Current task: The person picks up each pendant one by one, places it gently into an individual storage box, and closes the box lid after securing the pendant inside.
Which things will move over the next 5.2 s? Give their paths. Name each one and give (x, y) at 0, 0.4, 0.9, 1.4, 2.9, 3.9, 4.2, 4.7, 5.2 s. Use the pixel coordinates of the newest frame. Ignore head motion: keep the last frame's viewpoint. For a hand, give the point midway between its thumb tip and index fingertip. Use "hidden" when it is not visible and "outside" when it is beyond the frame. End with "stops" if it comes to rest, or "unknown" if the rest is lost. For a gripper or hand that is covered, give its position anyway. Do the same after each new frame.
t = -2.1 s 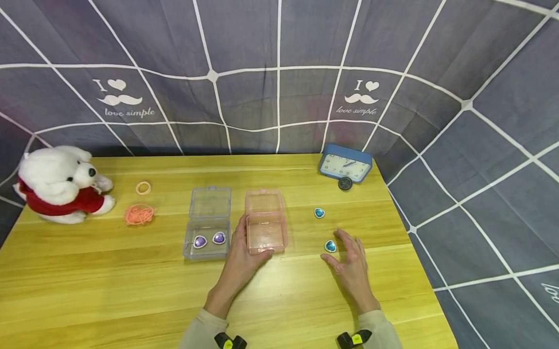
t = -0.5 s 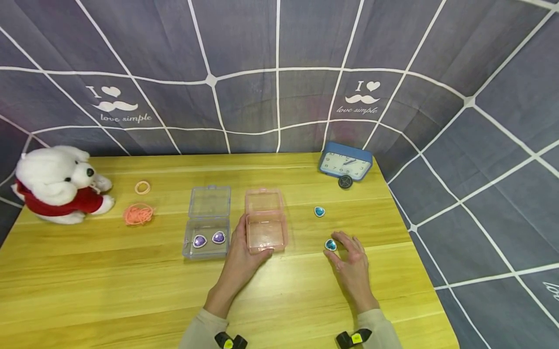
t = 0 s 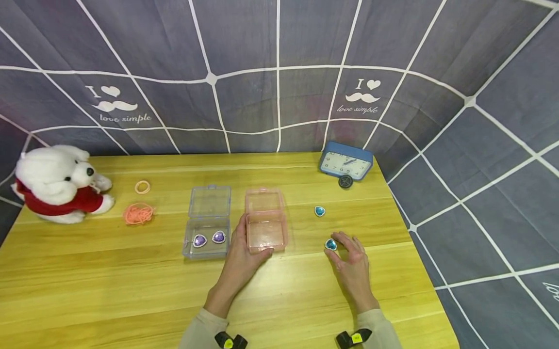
blue gem pendant: (331, 244) (331, 245) (331, 244) (331, 244) (299, 226) (263, 227) (259, 227) stops
right hand: (323, 243) (323, 243) (323, 242) (323, 242) (291, 224) (255, 225) (252, 226) stops

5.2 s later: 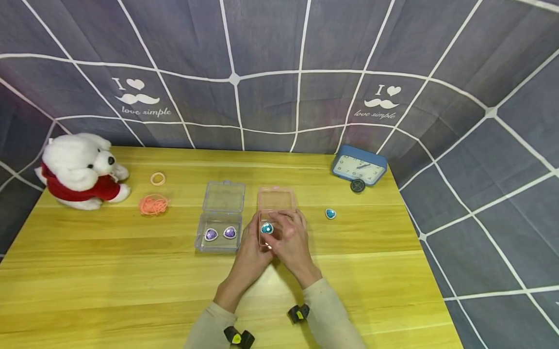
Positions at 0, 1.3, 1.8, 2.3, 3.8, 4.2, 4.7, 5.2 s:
right hand: (260, 225) (292, 217) (323, 213) (328, 214) (325, 212) stops

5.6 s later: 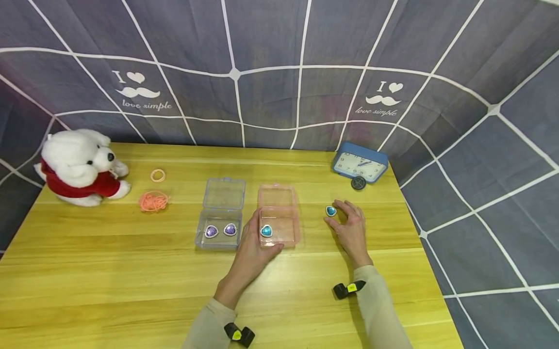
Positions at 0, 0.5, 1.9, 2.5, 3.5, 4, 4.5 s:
blue gem pendant: (331, 210) (330, 211) (330, 211) (331, 211) (324, 210) (311, 213) (291, 219)
right hand: (324, 210) (324, 210) (324, 210) (325, 210) (319, 209) (305, 213) (286, 220)

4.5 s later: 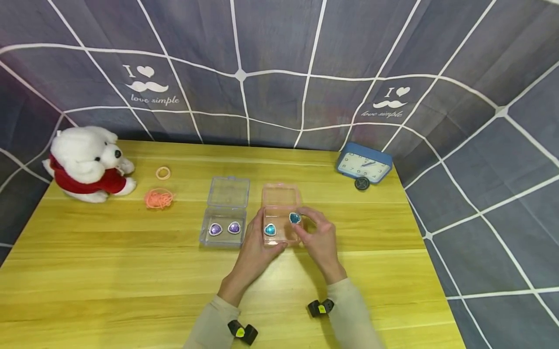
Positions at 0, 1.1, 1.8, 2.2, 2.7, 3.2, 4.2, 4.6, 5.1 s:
blue gem pendant: (295, 218) (287, 226) stops
right hand: (289, 219) (283, 223) (289, 209) (293, 197) (294, 195) (299, 194) (283, 226) (279, 230) (279, 230)

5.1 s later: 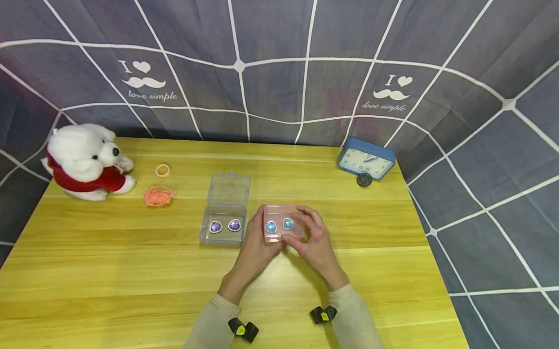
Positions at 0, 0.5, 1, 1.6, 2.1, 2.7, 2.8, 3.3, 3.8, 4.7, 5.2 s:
clear grey storage box: (226, 210) (226, 210) (226, 210) (226, 210) (226, 210) (226, 212) (226, 212) (225, 216) (224, 222) stops
left hand: (269, 223) (269, 222) (270, 223) (232, 228) (201, 224) (206, 230) stops
right hand: (281, 227) (280, 225) (283, 227) (255, 205) (240, 186) (239, 178) (239, 176) (239, 187) (223, 222) (217, 226) (217, 226)

